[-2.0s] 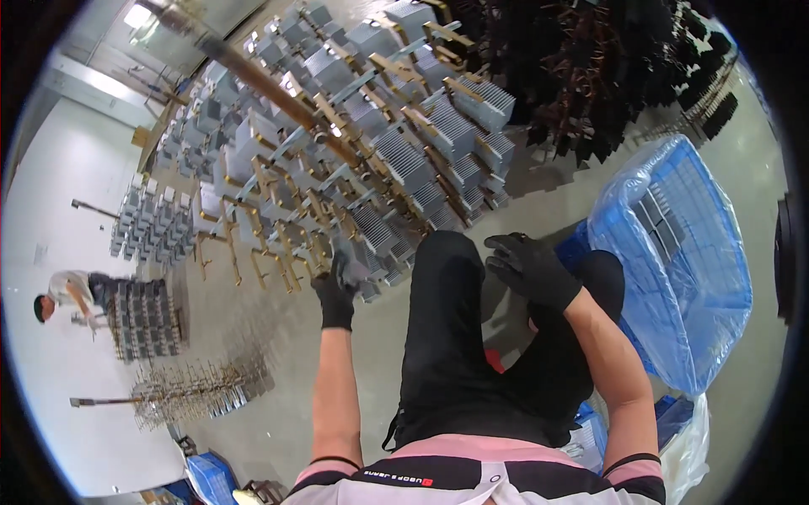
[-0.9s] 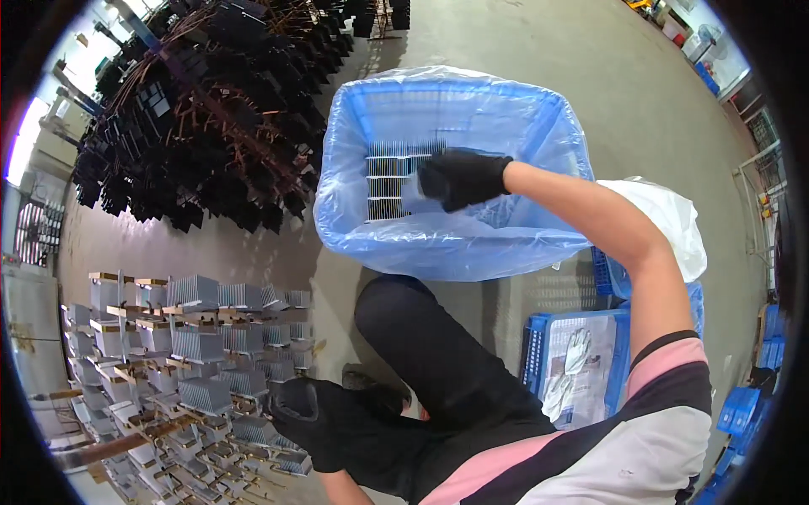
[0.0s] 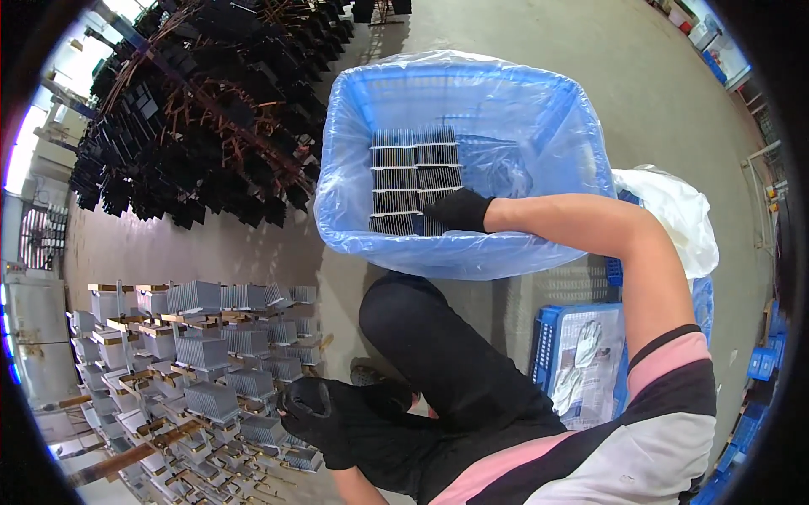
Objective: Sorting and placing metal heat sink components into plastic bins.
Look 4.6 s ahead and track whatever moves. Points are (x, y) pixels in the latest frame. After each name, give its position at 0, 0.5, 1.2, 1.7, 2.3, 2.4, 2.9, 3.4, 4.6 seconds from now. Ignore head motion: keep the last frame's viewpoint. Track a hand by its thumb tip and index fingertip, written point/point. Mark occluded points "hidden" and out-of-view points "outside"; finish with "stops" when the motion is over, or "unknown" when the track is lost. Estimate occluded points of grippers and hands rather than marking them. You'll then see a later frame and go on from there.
silver finned heat sink: (435, 218) (436, 216) (427, 235) stops
blue plastic bin with clear liner: (463, 170) (463, 170) (463, 170) (463, 171) (454, 186) (454, 186) (458, 182) (454, 193) (454, 193)
left hand: (320, 386)/(290, 389) (318, 385)/(293, 388) (311, 391)/(289, 393) (311, 390)/(295, 395) (309, 396)/(293, 400) (316, 387)/(302, 392) (317, 390)/(302, 393) (307, 424)/(298, 429) (268, 419)/(264, 425)
right hand: (438, 219)/(429, 212) (435, 220)/(424, 212) (610, 102)/(612, 85) (534, 236)/(533, 220) (578, 244)/(580, 233) (629, 191)/(632, 175) (552, 249)/(548, 221) (367, 251)/(345, 228) (298, 394)/(282, 383)

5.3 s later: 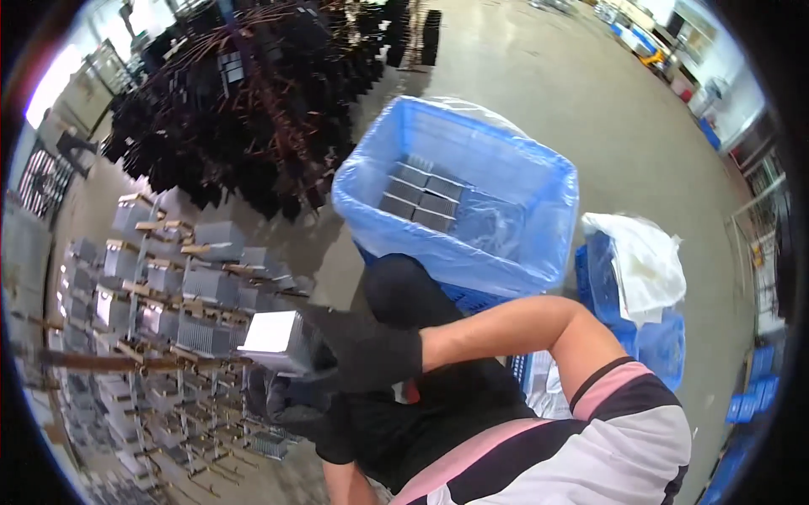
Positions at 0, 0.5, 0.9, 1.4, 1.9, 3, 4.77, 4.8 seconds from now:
silver finned heat sink: (278, 341) (482, 183) (473, 188) (490, 180) (482, 191) stops
silver finned heat sink: (202, 335) (202, 335) (202, 335) (202, 335) (202, 335) (210, 326) (472, 201) (472, 201)
left hand: (311, 373)/(272, 376) (320, 351)/(293, 345) (324, 349)/(299, 344) (306, 370)/(283, 368) (246, 399)/(242, 401) (216, 345)/(207, 337) (314, 351)/(303, 350) (314, 350)/(303, 349)
right hand: (317, 384)/(300, 312) (486, 193)/(486, 173) (485, 195)/(479, 178) (477, 174)/(471, 160) (305, 312)/(292, 294) (305, 327)/(295, 311) (482, 214)/(478, 201) (481, 214)/(477, 200)

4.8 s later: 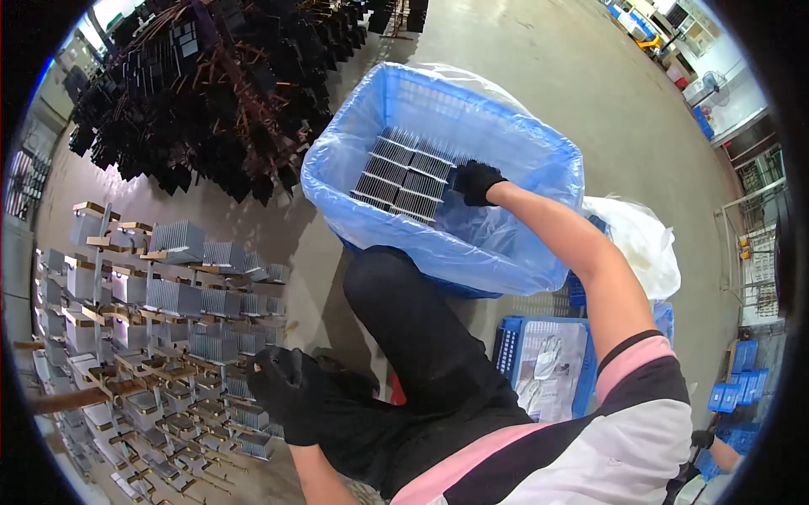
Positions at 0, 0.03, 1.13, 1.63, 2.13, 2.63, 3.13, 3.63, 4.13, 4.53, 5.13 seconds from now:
silver finned heat sink: (174, 298) (174, 298) (174, 298) (160, 292) (195, 290) (339, 267) (450, 198) (453, 196) hidden hidden hidden
left hand: (289, 355)/(277, 354) (289, 354)/(277, 354) (233, 379)/(231, 380) (177, 302)/(174, 296) (204, 337)/(204, 323) (293, 329)/(264, 300) (270, 354)/(242, 347) (281, 344)/(260, 340) (252, 421)/(254, 432) (271, 454)/(279, 461) (266, 440)/(269, 449)
right hand: (469, 193)/(464, 178) (468, 193)/(463, 178) (276, 315)/(262, 294) (192, 324)/(168, 285) (218, 301)/(201, 254) (362, 286)/(336, 209) (463, 213)/(454, 190) (455, 210)/(452, 189) (358, 182)/(349, 153) (287, 342)/(272, 328) (302, 337)/(288, 321)

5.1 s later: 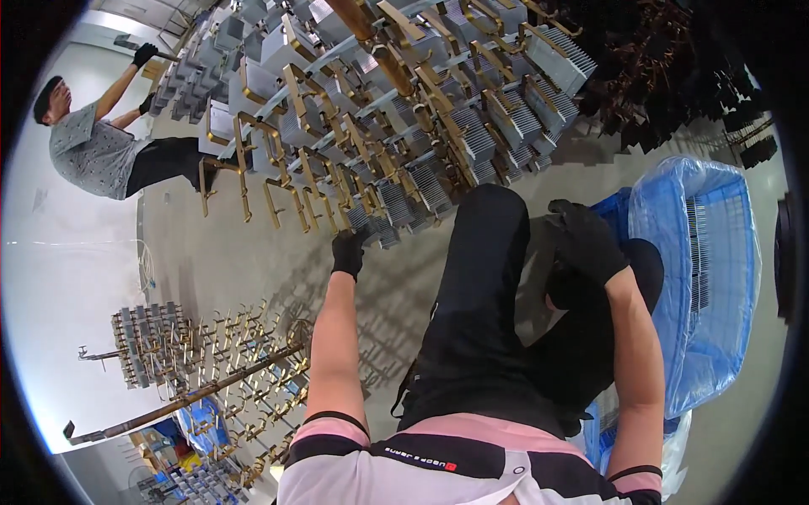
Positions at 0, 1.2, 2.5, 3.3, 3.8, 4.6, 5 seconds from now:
silver finned heat sink: (363, 223) (378, 225) (689, 307) (661, 290) hidden hidden hidden
left hand: (370, 230)/(361, 238) (369, 227)/(355, 238) (520, 228)/(509, 197) (516, 221)/(501, 197) (410, 230)/(415, 223) (396, 213)/(381, 218) (389, 209)/(379, 215)
right hand: (553, 225)/(557, 204) (557, 225)/(561, 204) (678, 319)/(693, 296) (658, 301)/(670, 283) (725, 241)/(728, 224) (567, 225)/(566, 208) (565, 222)/(564, 204)

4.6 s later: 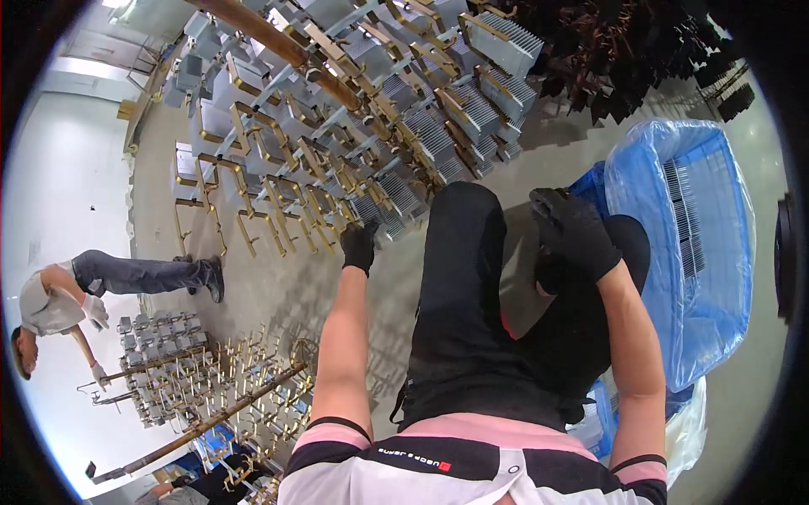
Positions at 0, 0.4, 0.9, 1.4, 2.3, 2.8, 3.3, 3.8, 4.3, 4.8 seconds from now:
silver finned heat sink: (368, 211) (363, 214) (384, 208) (382, 199) (584, 196) (718, 248) (647, 270) (640, 263) hidden hidden
left hand: (378, 221)/(364, 229) (371, 218)/(362, 225) (393, 212)/(370, 221) (384, 219)/(374, 224) (568, 274)/(555, 224) (507, 216)/(504, 207) (513, 216)/(505, 209) (502, 219)/(498, 203) (434, 209)/(430, 204) (403, 227)/(397, 231)
right hand: (539, 212)/(537, 195) (537, 209)/(534, 190) (551, 212)/(550, 192) (550, 210)/(543, 190) (582, 242)/(594, 195) (717, 272)/(735, 256) (645, 298)/(654, 274) (642, 278)/(651, 259) (708, 250)/(711, 235) (551, 217)/(551, 196)

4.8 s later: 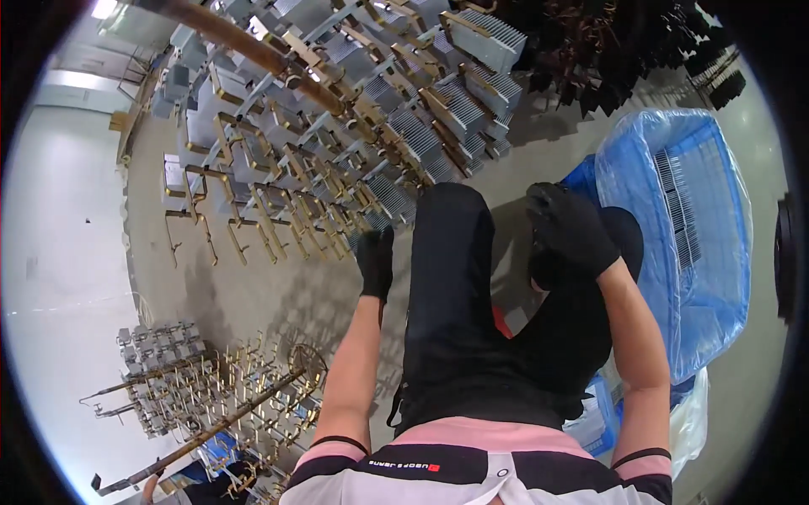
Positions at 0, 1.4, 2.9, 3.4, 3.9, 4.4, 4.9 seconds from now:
silver finned heat sink: (389, 198) (401, 213) (694, 281) (688, 275) (694, 272) hidden hidden
left hand: (389, 231)/(384, 236) (398, 221)/(389, 229) (525, 230)/(511, 206) (520, 229)/(510, 211) (399, 218)/(392, 207) (396, 254)/(394, 257) (411, 149)/(402, 159)
right hand: (537, 213)/(535, 192) (535, 211)/(535, 186) (690, 292)/(702, 276) (684, 289)/(694, 280) (708, 222)/(711, 212) (537, 206)/(537, 182) (537, 210)/(538, 186)

